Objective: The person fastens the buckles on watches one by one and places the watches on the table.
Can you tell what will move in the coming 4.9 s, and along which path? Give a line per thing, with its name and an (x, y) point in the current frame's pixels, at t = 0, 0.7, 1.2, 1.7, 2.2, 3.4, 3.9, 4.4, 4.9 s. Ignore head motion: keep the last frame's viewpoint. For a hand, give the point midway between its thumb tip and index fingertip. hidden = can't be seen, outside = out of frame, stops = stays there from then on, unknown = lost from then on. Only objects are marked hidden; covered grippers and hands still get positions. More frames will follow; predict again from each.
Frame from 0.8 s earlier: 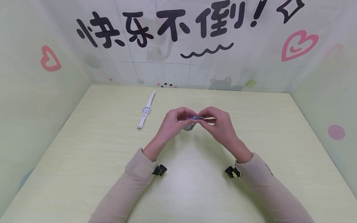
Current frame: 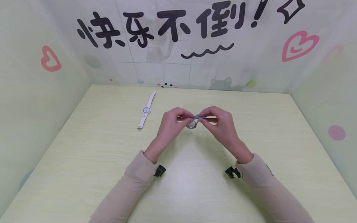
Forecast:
left hand: (189, 118) (191, 118) (191, 118) (190, 119) (188, 119) (186, 123) (184, 124) (182, 124) (181, 121)
right hand: (194, 118) (193, 118) (192, 118) (193, 118) (190, 120) (187, 123) (187, 125) (189, 123) (190, 120)

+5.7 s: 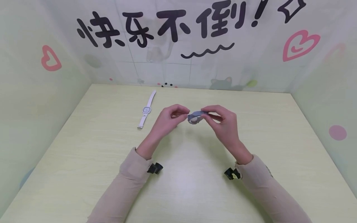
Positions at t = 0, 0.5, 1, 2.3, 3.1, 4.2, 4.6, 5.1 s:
gray-blue watch: (195, 118) (196, 118) (195, 119) (193, 119) (192, 121) stops
left hand: (183, 114) (187, 118) (187, 119) (186, 116) (187, 118) (188, 120) (186, 118) (184, 117)
right hand: (197, 114) (199, 114) (199, 115) (197, 117) (195, 120) (193, 119) (194, 119) (191, 123)

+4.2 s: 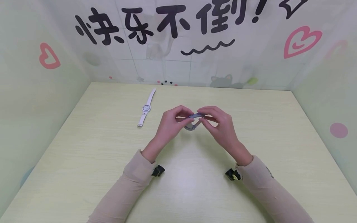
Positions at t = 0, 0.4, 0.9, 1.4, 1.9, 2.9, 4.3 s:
gray-blue watch: (192, 122) (193, 121) (192, 119) (194, 118) (199, 116) (194, 114) (192, 115)

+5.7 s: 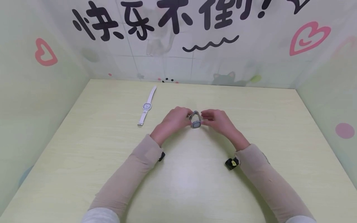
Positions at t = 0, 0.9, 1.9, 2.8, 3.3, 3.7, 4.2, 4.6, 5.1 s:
left hand: (188, 119) (180, 114) (154, 110) (138, 111) (138, 114) (138, 116) (139, 118) (140, 118) (140, 113)

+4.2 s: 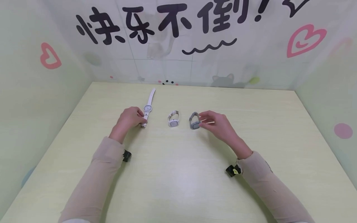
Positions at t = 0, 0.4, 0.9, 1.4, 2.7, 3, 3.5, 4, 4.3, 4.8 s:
white watch: (148, 108) (150, 109) (149, 108) (151, 103) (166, 99) (171, 103) (187, 119) (200, 133) (193, 137) (186, 116)
left hand: (140, 120) (140, 120) (141, 114) (142, 109) (153, 105) (162, 108) (178, 116) (184, 123) (182, 116) (170, 90)
right hand: (194, 120) (194, 120) (194, 120) (194, 120) (193, 119) (190, 116) (186, 106) (190, 101) (196, 94) (203, 86)

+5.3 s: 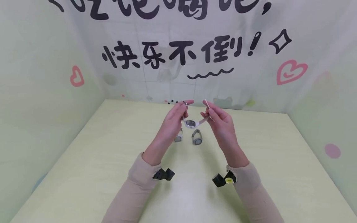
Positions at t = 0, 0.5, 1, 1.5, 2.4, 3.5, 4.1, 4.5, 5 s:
left hand: (184, 104) (184, 103) (187, 110) (188, 111) (191, 115) (189, 120) stops
right hand: (201, 105) (195, 112) (195, 116) (193, 115) (192, 115) (198, 115) (196, 114) (196, 115) (194, 117)

